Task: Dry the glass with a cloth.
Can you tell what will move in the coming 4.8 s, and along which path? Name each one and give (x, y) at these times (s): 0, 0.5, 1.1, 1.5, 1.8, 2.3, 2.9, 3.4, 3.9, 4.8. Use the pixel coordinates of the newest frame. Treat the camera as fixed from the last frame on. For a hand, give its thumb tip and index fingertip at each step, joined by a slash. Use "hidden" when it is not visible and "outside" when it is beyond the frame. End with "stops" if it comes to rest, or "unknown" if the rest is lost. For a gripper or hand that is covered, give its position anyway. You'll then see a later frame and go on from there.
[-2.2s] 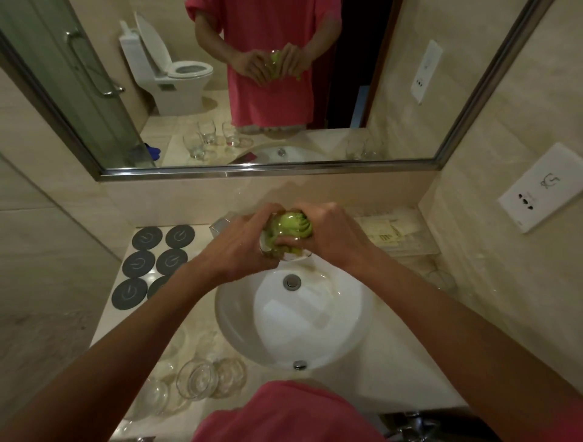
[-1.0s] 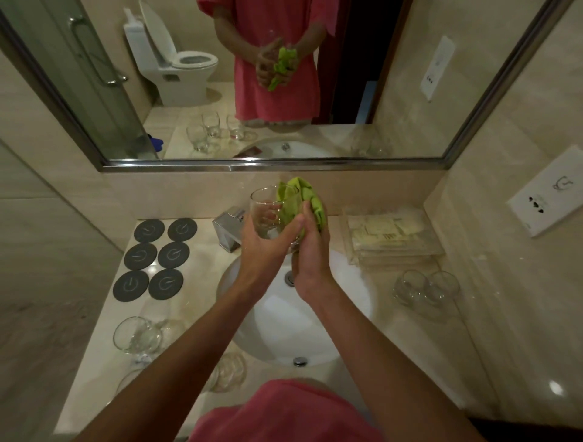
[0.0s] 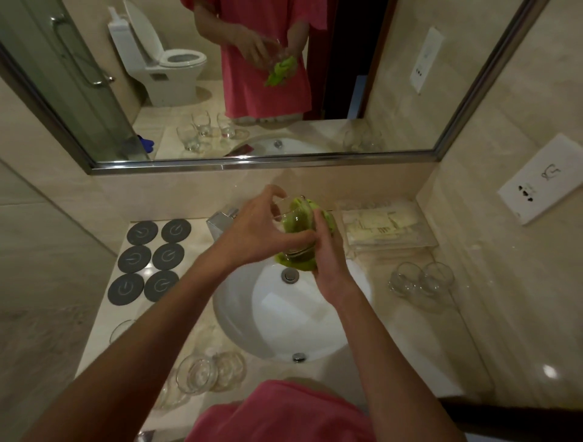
green cloth: (302, 232) (308, 263) (428, 298) (514, 350) (519, 369) (524, 375) (484, 343) (336, 267) (222, 286) (235, 291)
clear drinking glass: (293, 230) (308, 237) (377, 280) (441, 315) (451, 315) (456, 312) (451, 313) stops
clear drinking glass: (125, 332) (125, 332) (125, 332) (125, 332) (125, 332) (125, 332) (125, 332) (125, 332) (132, 330) (144, 327)
left hand: (314, 232)/(289, 196) (326, 263)/(312, 209) (383, 304)/(387, 260) (432, 337)/(458, 305) (436, 335)/(466, 312) (441, 323)/(470, 309) (430, 315)/(443, 298) (278, 279)/(280, 269) (166, 327)/(156, 311) (164, 335)/(150, 307)
right hand: (314, 207)/(300, 209) (321, 226)/(292, 238) (448, 275)/(424, 278) (518, 330)/(511, 335) (526, 352)/(522, 357) (523, 359)/(524, 366) (478, 332)/(483, 333) (328, 276)/(338, 268) (219, 277)/(231, 273) (232, 260)/(253, 284)

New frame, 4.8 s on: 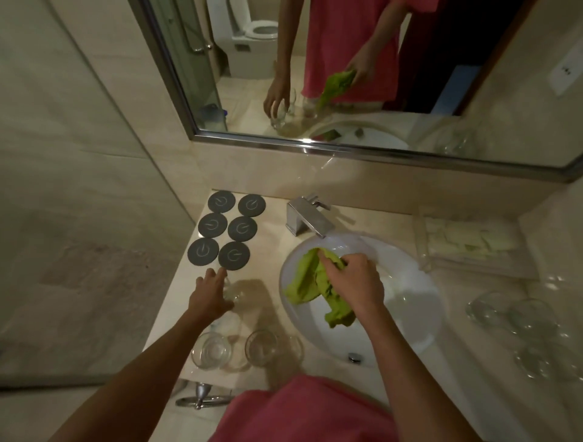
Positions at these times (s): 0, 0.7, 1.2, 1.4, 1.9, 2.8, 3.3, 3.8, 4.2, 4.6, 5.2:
green cloth: (317, 283) (397, 301) (402, 265) (387, 266) (383, 264) (396, 254) (392, 240) (396, 258) (406, 256) (407, 266) (413, 270)
clear drinking glass: (221, 293) (351, 245) (380, 266) (370, 264) (361, 260) (383, 266) (387, 265) (394, 255) (385, 258) (425, 254) (418, 256)
left hand: (234, 304)/(225, 275) (355, 246)/(339, 219) (378, 239)/(353, 242) (367, 233)/(348, 241) (367, 240)/(346, 240) (375, 234)/(379, 248) (369, 232)/(387, 254) (381, 228)/(372, 225) (373, 214)/(372, 238) (413, 221)/(401, 229) (412, 246)/(399, 230)
right hand: (320, 251)/(334, 278) (378, 284)/(394, 267) (382, 277)/(394, 235) (369, 266)/(369, 244) (368, 265)/(379, 233) (389, 247)/(392, 227) (379, 233)/(383, 232) (413, 209)/(392, 230) (392, 256)/(396, 220) (414, 219)/(401, 222) (414, 223)/(408, 227)

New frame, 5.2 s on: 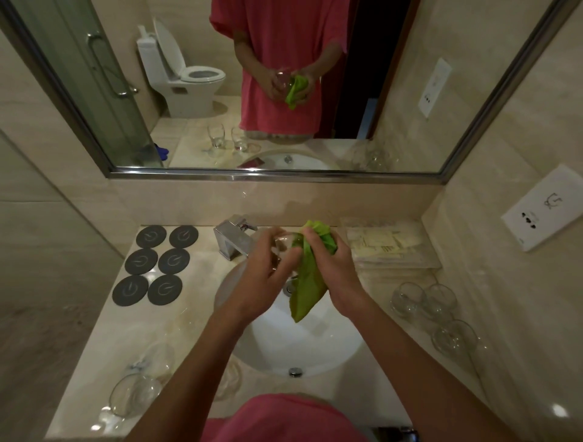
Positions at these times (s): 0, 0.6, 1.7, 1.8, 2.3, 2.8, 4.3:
green cloth: (310, 269) (318, 275) (305, 267) (301, 264) (301, 264) (306, 265) (297, 253)
left hand: (298, 247)/(292, 236) (298, 259)/(295, 235) (294, 251)/(288, 240) (293, 242)/(294, 236) (294, 239)/(289, 228) (285, 255)/(289, 250) (267, 229)/(272, 244)
right hand: (302, 227)/(303, 232) (304, 234)/(303, 238) (312, 228)/(307, 233) (311, 228)/(305, 231) (303, 225)/(298, 221) (316, 239)/(309, 231) (278, 240)/(293, 228)

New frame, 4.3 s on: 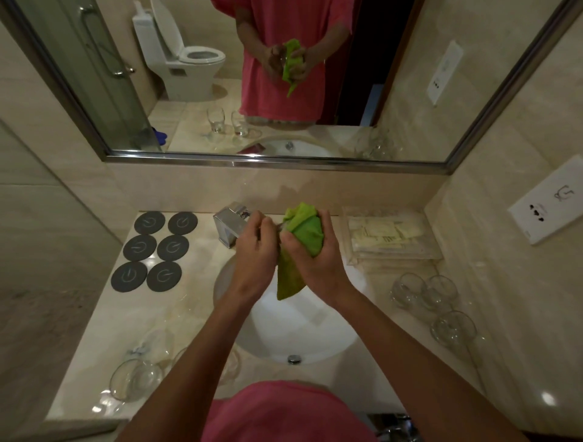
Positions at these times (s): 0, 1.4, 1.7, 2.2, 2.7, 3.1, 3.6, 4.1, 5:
green cloth: (300, 242) (300, 277) (298, 261) (305, 274) (291, 252) (298, 266) (296, 268) (317, 258) (294, 271)
clear drinking glass: (279, 239) (284, 248) (278, 260) (287, 250) (273, 256) (274, 250) (267, 264) (263, 264) (272, 268)
left hand: (269, 218)/(274, 233) (295, 231)/(288, 237) (284, 244)/(281, 262) (297, 247)/(288, 235) (279, 235)/(272, 262) (280, 227)/(279, 242) (278, 290)/(269, 254) (274, 294)/(269, 251) (271, 290)/(274, 242)
right hand: (280, 230)/(295, 217) (302, 231)/(286, 239) (274, 258)/(291, 229) (305, 227)/(288, 237) (272, 270)/(287, 226) (285, 225)/(282, 230) (287, 225)/(280, 230) (299, 224)/(308, 217) (275, 267)/(292, 264)

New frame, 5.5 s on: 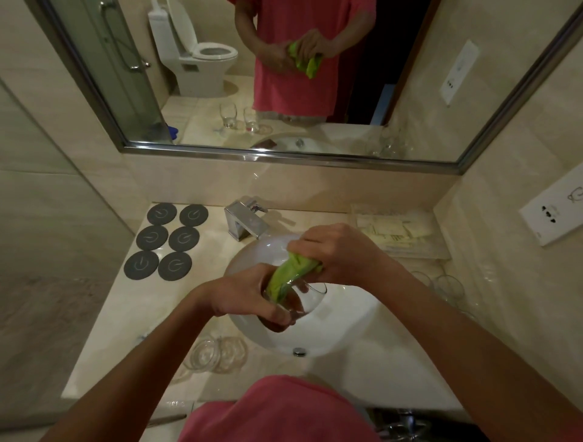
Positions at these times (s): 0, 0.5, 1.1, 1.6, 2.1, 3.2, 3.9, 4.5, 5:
green cloth: (291, 273) (306, 265) (296, 257) (287, 249) (284, 237) (301, 246) (306, 252) (297, 242) (302, 240)
clear drinking glass: (296, 293) (285, 269) (278, 258) (275, 248) (273, 237) (289, 239) (297, 245) (290, 252) (292, 240)
left hand: (288, 317)/(301, 293) (290, 295)/(290, 261) (285, 283)/(283, 234) (277, 272)/(282, 223) (276, 258)/(277, 213) (274, 260)/(289, 215) (286, 264)/(298, 218) (289, 271)/(296, 239) (282, 213)/(286, 228)
right hand: (291, 271)/(292, 249) (295, 263)/(304, 250) (287, 247)/(298, 225) (286, 280)/(271, 246) (293, 256)/(275, 228) (324, 253)/(298, 246) (296, 258)/(293, 246) (291, 246)/(291, 223) (294, 245)/(302, 231)

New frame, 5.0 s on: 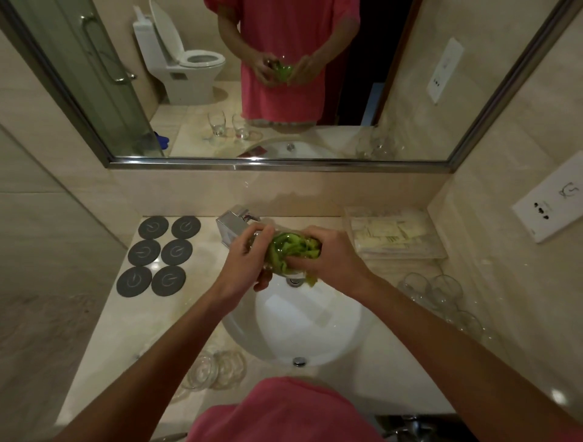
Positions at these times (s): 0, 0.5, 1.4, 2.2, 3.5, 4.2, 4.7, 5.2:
green cloth: (293, 251) (282, 256) (294, 255) (298, 217) (508, 354) (512, 360) (387, 288) (236, 289)
clear drinking glass: (282, 252) (280, 261) (275, 254) (278, 232) (405, 325) (421, 327) (425, 326) (425, 326)
left hand: (271, 225)/(276, 240) (277, 237)/(277, 265) (283, 279)/(281, 230) (302, 235)/(282, 212) (419, 350)/(425, 305) (422, 346)/(438, 310) (328, 286)/(324, 277) (180, 328)/(170, 319)
right hand: (286, 256)/(293, 242) (292, 243)/(279, 234) (291, 244)/(289, 242) (311, 213)/(287, 217) (530, 346)/(508, 347) (535, 354)/(513, 361) (380, 286)/(388, 281) (228, 279)/(234, 282)

